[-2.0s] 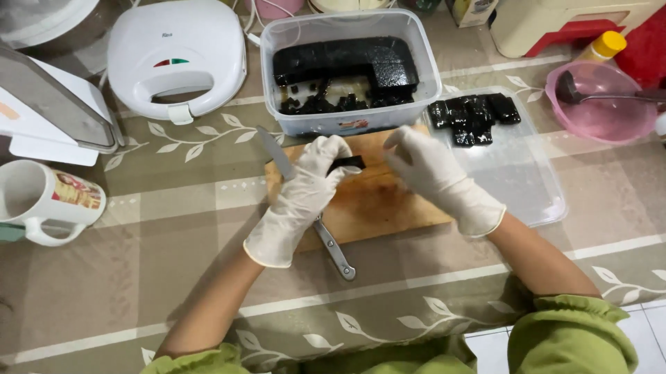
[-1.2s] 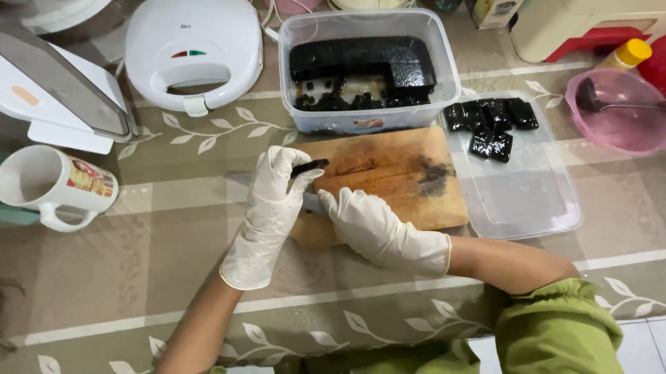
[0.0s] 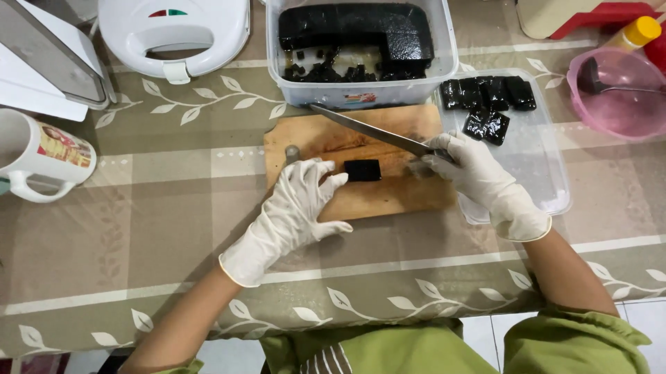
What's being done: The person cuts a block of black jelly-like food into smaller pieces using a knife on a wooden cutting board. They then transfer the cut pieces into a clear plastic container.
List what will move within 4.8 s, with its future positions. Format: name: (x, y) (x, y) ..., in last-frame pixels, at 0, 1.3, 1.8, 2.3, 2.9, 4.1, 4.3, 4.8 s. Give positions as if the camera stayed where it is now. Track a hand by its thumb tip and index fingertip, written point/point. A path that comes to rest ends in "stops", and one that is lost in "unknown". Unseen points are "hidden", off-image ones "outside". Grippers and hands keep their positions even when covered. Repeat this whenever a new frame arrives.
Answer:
kitchen knife: (393, 139) (397, 126) (394, 132) (389, 136) (387, 142) (376, 144) (388, 145) (392, 141)
black jelly slab: (362, 170) (365, 150) (358, 151) stops
left hand: (346, 231)/(346, 176) (371, 159)/(372, 161) (384, 196)/(372, 157) (392, 209)/(372, 157) stops
right hand: (426, 163)/(425, 147) (424, 140)/(423, 127) (417, 137)/(411, 128) (415, 140)/(407, 128) (412, 142)/(402, 132) (400, 142)/(394, 136) (415, 145)/(409, 137) (418, 143)/(411, 135)

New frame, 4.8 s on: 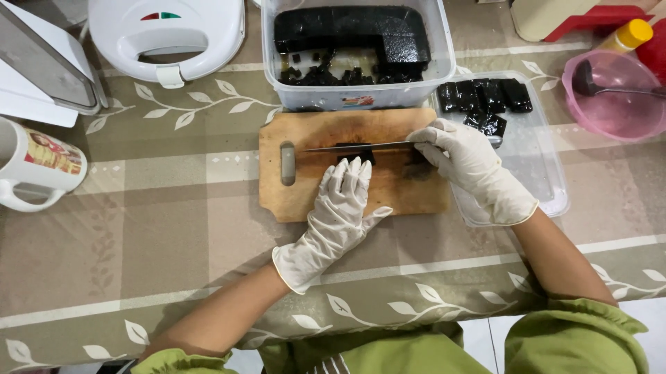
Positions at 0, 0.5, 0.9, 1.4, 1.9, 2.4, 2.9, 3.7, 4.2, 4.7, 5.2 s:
kitchen knife: (391, 144) (416, 143) (408, 150) (403, 150) (397, 151) (386, 153) (406, 152) (374, 188) (361, 190) stops
left hand: (392, 211)/(368, 163) (395, 208)/(373, 159) (392, 212)/(372, 166) (393, 210)/(372, 165) (393, 210)/(372, 166) (393, 211)/(371, 166) (393, 211)/(372, 166) (345, 146)/(347, 134) (354, 150)/(346, 138) (356, 155)/(349, 140) (350, 147)/(346, 138)
right hand: (417, 146)/(410, 138) (437, 147)/(433, 140) (435, 152)/(424, 145) (424, 150)/(415, 142) (418, 151)/(412, 143) (406, 152)/(402, 147) (427, 152)/(418, 146) (393, 189)/(384, 180) (388, 221)/(376, 192) (386, 224)/(374, 195) (386, 164)/(377, 149)

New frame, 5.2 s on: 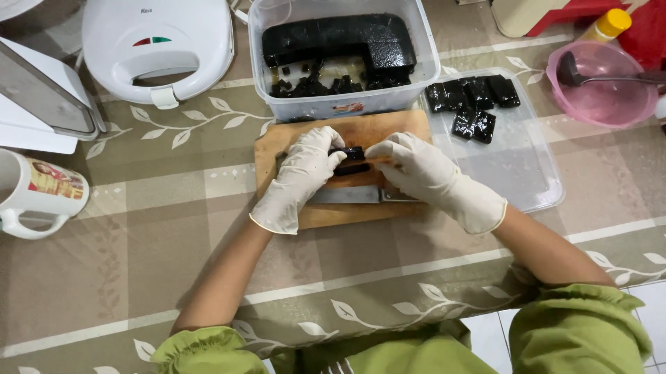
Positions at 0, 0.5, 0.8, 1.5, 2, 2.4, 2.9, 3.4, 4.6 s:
black jelly strip: (347, 151) (330, 142) (327, 141) (375, 147) (478, 165) (485, 161) (488, 158) stops
black jelly strip: (353, 157) (346, 156) (345, 157) (466, 153) (495, 155) (490, 155) (489, 153) (498, 152) (498, 152)
black jelly strip: (353, 169) (353, 169) (353, 169) (353, 169) (353, 169) (353, 169) (353, 169) (354, 169) (416, 162)
left hand: (342, 153)/(338, 145) (327, 144)/(323, 134) (325, 142)/(322, 133) (377, 151)/(375, 140) (485, 165)/(481, 155) (487, 159)/(480, 144) (394, 142)/(391, 132) (345, 171)/(340, 163) (408, 166)/(409, 150)
right hand: (378, 168)/(369, 154) (358, 163)/(350, 145) (356, 164)/(348, 150) (475, 158)/(471, 145) (505, 162)/(501, 147) (503, 166)/(501, 151) (472, 151)/(470, 138) (363, 167)/(360, 155) (419, 172)/(422, 155)

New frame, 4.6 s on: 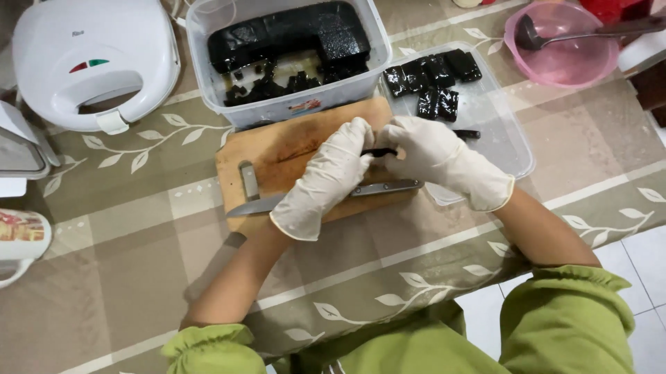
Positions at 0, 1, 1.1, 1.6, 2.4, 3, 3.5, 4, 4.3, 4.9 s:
black jelly strip: (380, 152) (454, 141) stops
black jelly slab: (447, 105) (447, 105) (447, 105) (447, 105) (447, 105) (452, 100) (462, 86) (378, 125) (325, 141) (314, 152)
left hand: (371, 157)/(369, 141) (453, 127)/(449, 112) (444, 110)/(441, 99) (448, 106)/(450, 80) (448, 118)/(448, 82) (448, 96)/(448, 88) (462, 90)/(466, 77) (374, 128)/(374, 114) (311, 143)/(315, 134) (288, 181)/(297, 150)
right hand: (383, 161)/(384, 144) (472, 135)/(477, 124) (474, 121)/(479, 110) (457, 115)/(463, 86) (458, 116)/(462, 84) (458, 113)/(462, 84) (449, 115)/(457, 96) (384, 138)/(387, 127) (330, 150)/(328, 136) (324, 144)/(333, 148)

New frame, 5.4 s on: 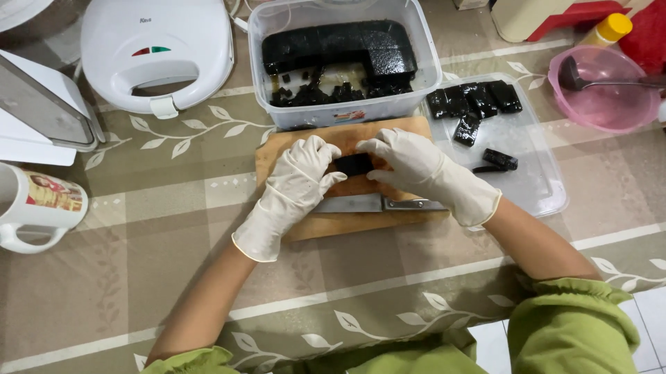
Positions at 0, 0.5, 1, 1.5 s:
left hand: (341, 176)/(337, 156) (347, 177)/(346, 154) (338, 177)/(333, 154) (336, 164)/(331, 141)
right hand: (371, 178)/(365, 150) (373, 178)/(361, 153) (377, 220)/(372, 193) (377, 192)/(376, 197)

